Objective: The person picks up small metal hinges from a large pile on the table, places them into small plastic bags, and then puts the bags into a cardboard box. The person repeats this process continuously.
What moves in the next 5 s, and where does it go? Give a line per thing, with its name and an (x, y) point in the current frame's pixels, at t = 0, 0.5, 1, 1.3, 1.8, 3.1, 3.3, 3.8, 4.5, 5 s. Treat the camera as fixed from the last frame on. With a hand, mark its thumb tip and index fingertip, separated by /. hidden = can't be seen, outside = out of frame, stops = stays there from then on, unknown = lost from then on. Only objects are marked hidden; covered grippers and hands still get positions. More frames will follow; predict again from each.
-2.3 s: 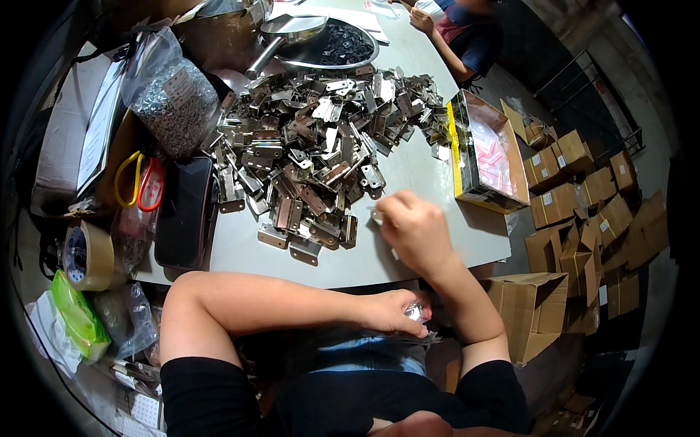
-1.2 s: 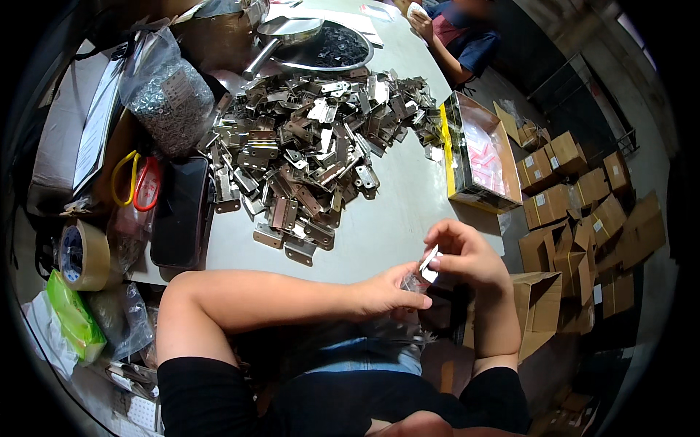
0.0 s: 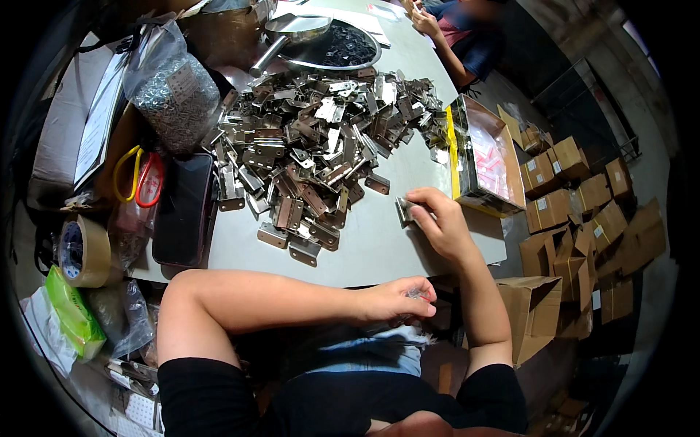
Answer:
small clear zip bag: (413, 294) (414, 296) (412, 298) (413, 300) (412, 301) (421, 261) (412, 243) (423, 249) (479, 272) hidden
small metal hinge: (404, 212) (408, 216) (408, 216) (414, 212) (428, 297) hidden hidden hidden hidden hidden
small metal hinge: hidden (423, 233) (424, 210) (415, 206) (431, 295) hidden hidden hidden hidden hidden
left hand: (435, 311)/(434, 303) (433, 309)/(430, 302) (431, 312)/(430, 304) (431, 317)/(429, 307) (424, 326)/(428, 304) (427, 296)/(432, 247) (414, 262)/(418, 224) (412, 241)/(410, 238) (402, 236)/(402, 228) (408, 249)/(407, 239)
right hand: (415, 211)/(413, 201) (434, 235)/(437, 228) (429, 218)/(433, 216) (408, 222)/(415, 218) (442, 307)/(442, 301) (430, 291)/(438, 282) (424, 263)/(430, 254) (427, 251)/(435, 240) (500, 270)/(498, 271) (533, 264)/(533, 266)

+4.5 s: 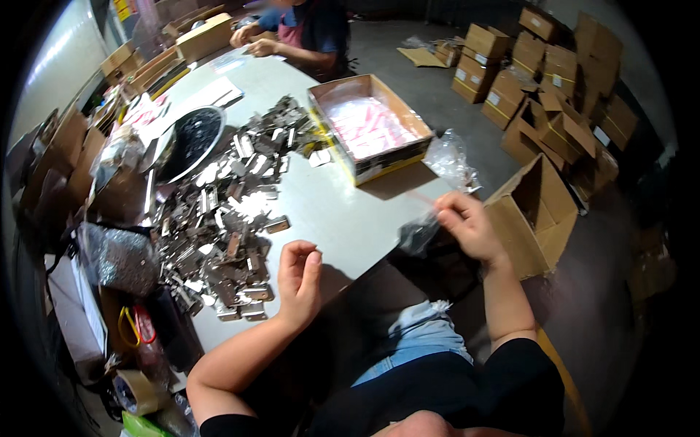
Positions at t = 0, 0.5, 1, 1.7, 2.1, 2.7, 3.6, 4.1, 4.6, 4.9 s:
small clear zip bag: hidden hidden hidden (352, 210) (362, 264) (347, 274) (378, 298) (381, 307) stops
small metal hinge: hidden hidden hidden hidden hidden hidden hidden (341, 219) (346, 211) (342, 202)
left hand: (315, 255)/(313, 248) (328, 261)/(324, 253) (333, 261)/(329, 254) (340, 261)/(323, 235) (349, 266)/(357, 257) (351, 273)/(348, 265) (388, 317)/(385, 294) stops
right hand: (439, 214)/(440, 215) (494, 171)/(497, 172) (362, 129)/(366, 119) (367, 204)/(363, 198) (364, 252)/(370, 242) (363, 292)/(355, 268) (272, 257)/(239, 242) (369, 249)/(357, 209) (351, 215)/(356, 204) (355, 198)/(360, 197)

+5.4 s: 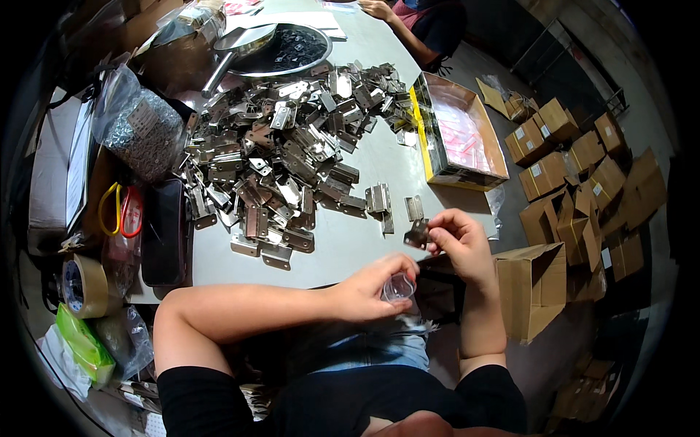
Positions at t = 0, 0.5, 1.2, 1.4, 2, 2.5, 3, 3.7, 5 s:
small clear zip bag: (398, 288) (396, 295) (395, 294) (394, 300) (393, 307) (394, 308) (394, 308) (394, 292) (401, 307)
small metal hinge: (417, 233) (413, 270) (439, 233) (417, 227) hidden hidden hidden hidden hidden
small metal hinge: (415, 208) (415, 208) (415, 208) (415, 208) (415, 208) (399, 219) (367, 216) (401, 272) hidden
small metal hinge: (387, 223) (387, 223) (387, 223) (387, 223) (387, 223) (387, 223) (356, 222) (404, 272) hidden
left hand: (407, 306)/(409, 281) (406, 312)/(408, 289) (404, 310)/(411, 289) (400, 314)/(404, 297) (405, 328)/(410, 312) (405, 334)/(410, 315) (403, 333)/(408, 315) (411, 303)/(412, 288) (410, 331)/(418, 313)
right hand: (432, 231)/(429, 226) (419, 276)/(421, 267) (443, 235)/(444, 226) (422, 234)/(428, 225) (405, 299)/(399, 290) (403, 224)/(405, 218) (371, 223)/(370, 204) (411, 269)/(412, 260) (352, 204)/(352, 197)

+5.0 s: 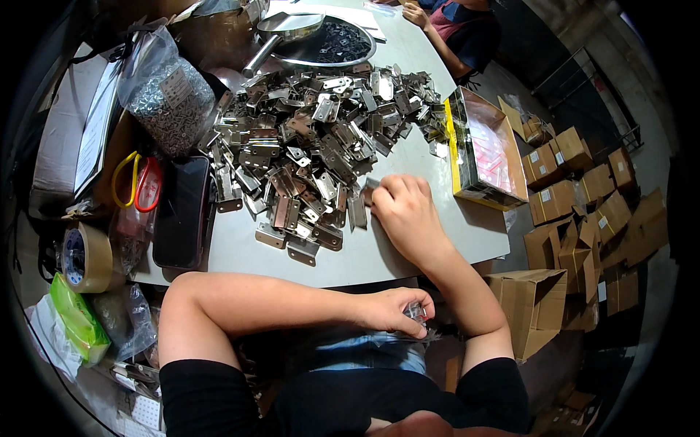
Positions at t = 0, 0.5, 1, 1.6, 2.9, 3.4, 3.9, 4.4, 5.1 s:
small clear zip bag: (415, 314) (410, 321) (411, 301) (412, 311) (410, 324) (402, 325) (402, 329) (401, 327) (403, 316)
small metal hinge: (370, 197) (396, 253) (428, 294) hidden hidden hidden hidden hidden hidden
small metal hinge: hidden (384, 228) (384, 228) (384, 228) (404, 237) (403, 238) (402, 238) (402, 238) (448, 290)
small metal hinge: (357, 211) (357, 211) (357, 211) (357, 211) (395, 242) (388, 240) (386, 240) (387, 240) (444, 290)
left hand: (421, 338)/(429, 321) (416, 345)/(421, 326) (423, 320)/(426, 302) (422, 333)/(423, 312) (409, 341)/(439, 304) (404, 342)/(437, 303) (402, 346)/(436, 310) (403, 343)/(434, 308) (407, 331)/(418, 301)
right hand: (380, 207)/(382, 200) (401, 261)/(408, 250) (433, 296)/(432, 289) (406, 248)/(410, 236) (409, 245)/(411, 227) (395, 246)/(398, 229) (393, 247)/(397, 229) (395, 245)/(399, 231) (446, 292)/(448, 282)

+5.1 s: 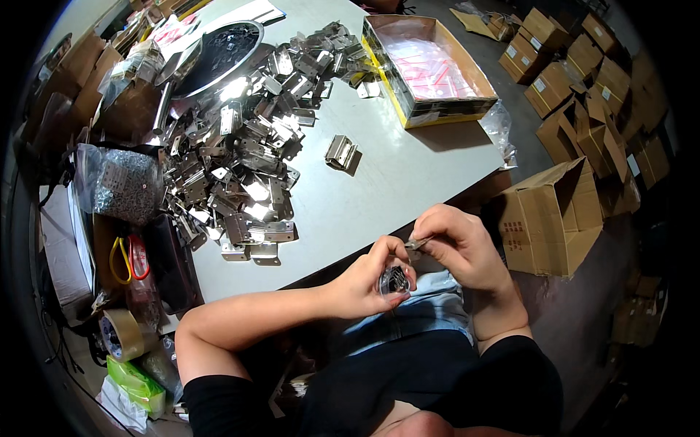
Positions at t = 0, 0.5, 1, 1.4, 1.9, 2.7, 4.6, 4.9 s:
small clear zip bag: (394, 281) (391, 267) (386, 261) (366, 208) (371, 203) (533, 177) hidden hidden
small metal hinge: (417, 244) (394, 261) hidden hidden hidden hidden hidden hidden
small metal hinge: (417, 244) (394, 260) hidden hidden hidden hidden hidden hidden
left hand: (404, 295)/(405, 259) (406, 286)/(400, 240) (406, 285)/(410, 226) (382, 221)/(369, 188) (351, 196)/(355, 195) (353, 201)/(354, 197) (395, 233)/(390, 225) (398, 239)/(398, 221)
right hand: (421, 244)/(417, 233) (405, 269)/(400, 255) (402, 279)/(397, 269) (387, 223)/(389, 208) (370, 202)/(374, 186) (553, 179)/(556, 188) (409, 255)/(406, 226) (408, 268)/(402, 234)

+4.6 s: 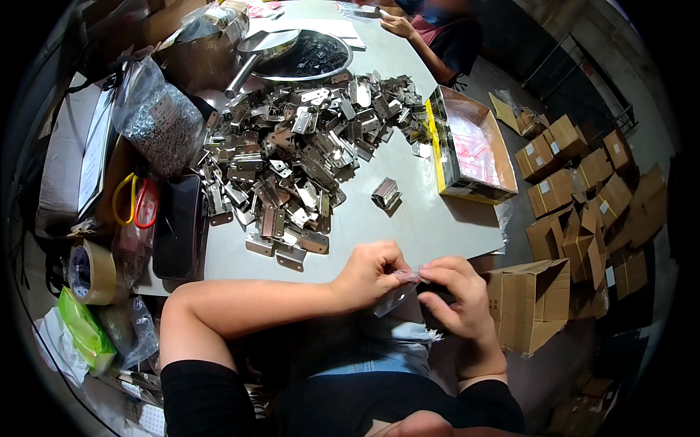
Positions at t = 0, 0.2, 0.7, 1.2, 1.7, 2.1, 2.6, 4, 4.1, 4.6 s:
small clear zip bag: (397, 293) (400, 293) (405, 281) (407, 309) (407, 309) (406, 310) stops
nested stack of metal hinges: (385, 193) (385, 193) (385, 193) (381, 205) (416, 221) (414, 224) (421, 223) (431, 224) (431, 225) (403, 242)
small metal hinge: hidden hidden hidden hidden (424, 213) (424, 219) (460, 214) hidden hidden hidden
left hand: (410, 275)/(407, 268) (411, 281)/(416, 266) (406, 291)/(418, 262) (413, 317)/(425, 294) (414, 317)/(425, 294) (413, 317)/(423, 295) (414, 318)/(423, 296) (420, 328)/(420, 316) stops
right hand: (422, 296)/(429, 271) (417, 306)/(422, 277) (416, 314)/(404, 288) (384, 210)/(383, 190) (436, 216)/(439, 204) (434, 223)/(433, 212) (464, 222)/(464, 213) (438, 226)/(438, 216) (437, 224)/(436, 217) (410, 239)/(404, 233)

